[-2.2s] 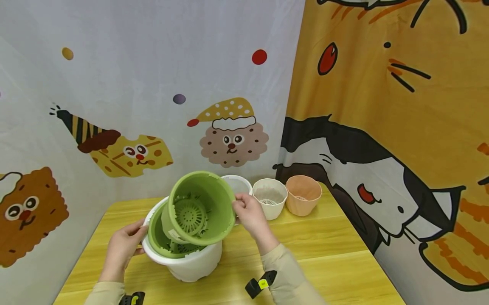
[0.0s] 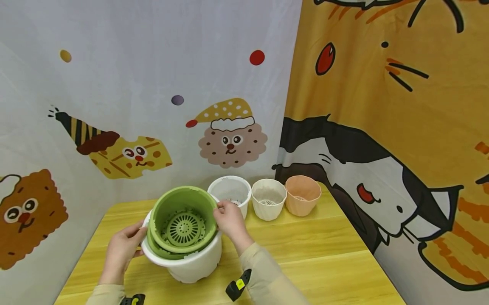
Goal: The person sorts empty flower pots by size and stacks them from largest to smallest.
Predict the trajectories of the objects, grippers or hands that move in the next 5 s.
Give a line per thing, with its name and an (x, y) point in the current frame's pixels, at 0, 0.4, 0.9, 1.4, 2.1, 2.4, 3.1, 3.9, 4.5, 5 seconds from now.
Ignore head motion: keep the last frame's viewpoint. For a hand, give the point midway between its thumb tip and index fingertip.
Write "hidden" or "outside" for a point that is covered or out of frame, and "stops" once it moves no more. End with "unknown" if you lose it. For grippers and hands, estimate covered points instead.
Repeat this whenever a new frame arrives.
right hand: (215, 210) (213, 210) (212, 210) (213, 210) (216, 210) (221, 210) (242, 209) (258, 217) stops

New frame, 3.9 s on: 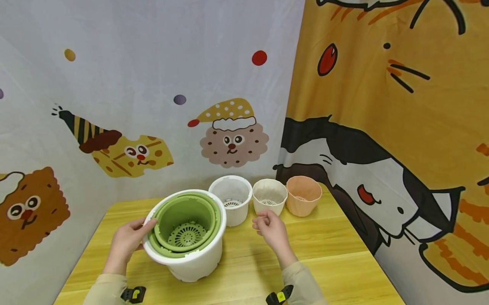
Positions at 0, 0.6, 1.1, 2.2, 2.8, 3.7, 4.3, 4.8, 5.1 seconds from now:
right hand: (259, 217) (261, 217) (261, 214) (251, 205) (249, 203) (245, 203) (244, 203) (246, 205) (248, 207)

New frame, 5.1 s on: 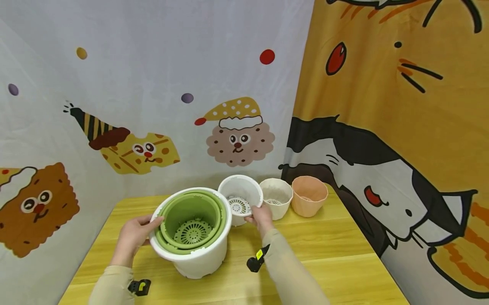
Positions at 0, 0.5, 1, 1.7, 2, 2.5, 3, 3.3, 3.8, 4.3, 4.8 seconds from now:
small white flower pot: (240, 199) (241, 201) (243, 200) (249, 207) (256, 213) (265, 210) (268, 196) (257, 188) (234, 184) (219, 188) (202, 199)
right hand: (253, 206) (257, 209) (259, 210) (268, 216) (276, 225) (290, 222) (293, 207) (283, 200) (261, 193) (248, 195) (232, 202)

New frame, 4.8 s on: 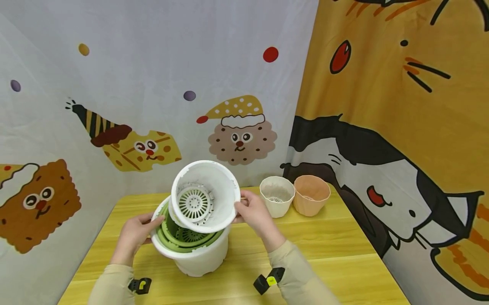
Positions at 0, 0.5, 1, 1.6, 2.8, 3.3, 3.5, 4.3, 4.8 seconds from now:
small white flower pot: (204, 197) (198, 203) (197, 207) (191, 215) stops
right hand: (234, 201) (228, 201) (228, 205) (230, 200) (255, 208) (269, 218) (274, 222) (291, 227) (305, 223)

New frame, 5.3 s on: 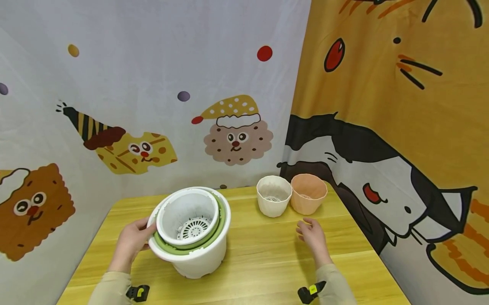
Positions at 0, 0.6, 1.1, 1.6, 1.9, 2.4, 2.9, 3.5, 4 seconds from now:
cream scalloped flower pot: (274, 196) (274, 196) (274, 196) (274, 196) (274, 196) (272, 197) (273, 199) (276, 205) (276, 211)
right hand: (304, 221) (296, 211) (291, 204) (288, 199) (286, 197) (287, 201) (289, 205) (295, 215) (296, 221)

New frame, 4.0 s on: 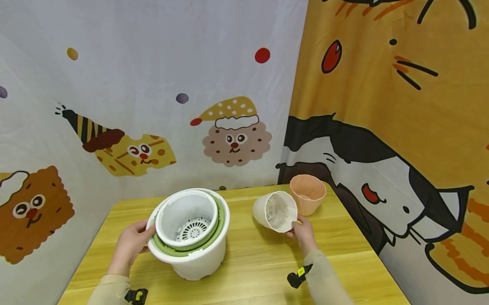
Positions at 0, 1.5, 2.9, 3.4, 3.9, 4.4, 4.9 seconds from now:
cream scalloped flower pot: (275, 212) (268, 224) (252, 211) (238, 205) (218, 199) (201, 202) (194, 208)
right hand: (295, 222) (288, 238) (274, 225) (260, 218) (243, 207) (228, 203) (219, 199)

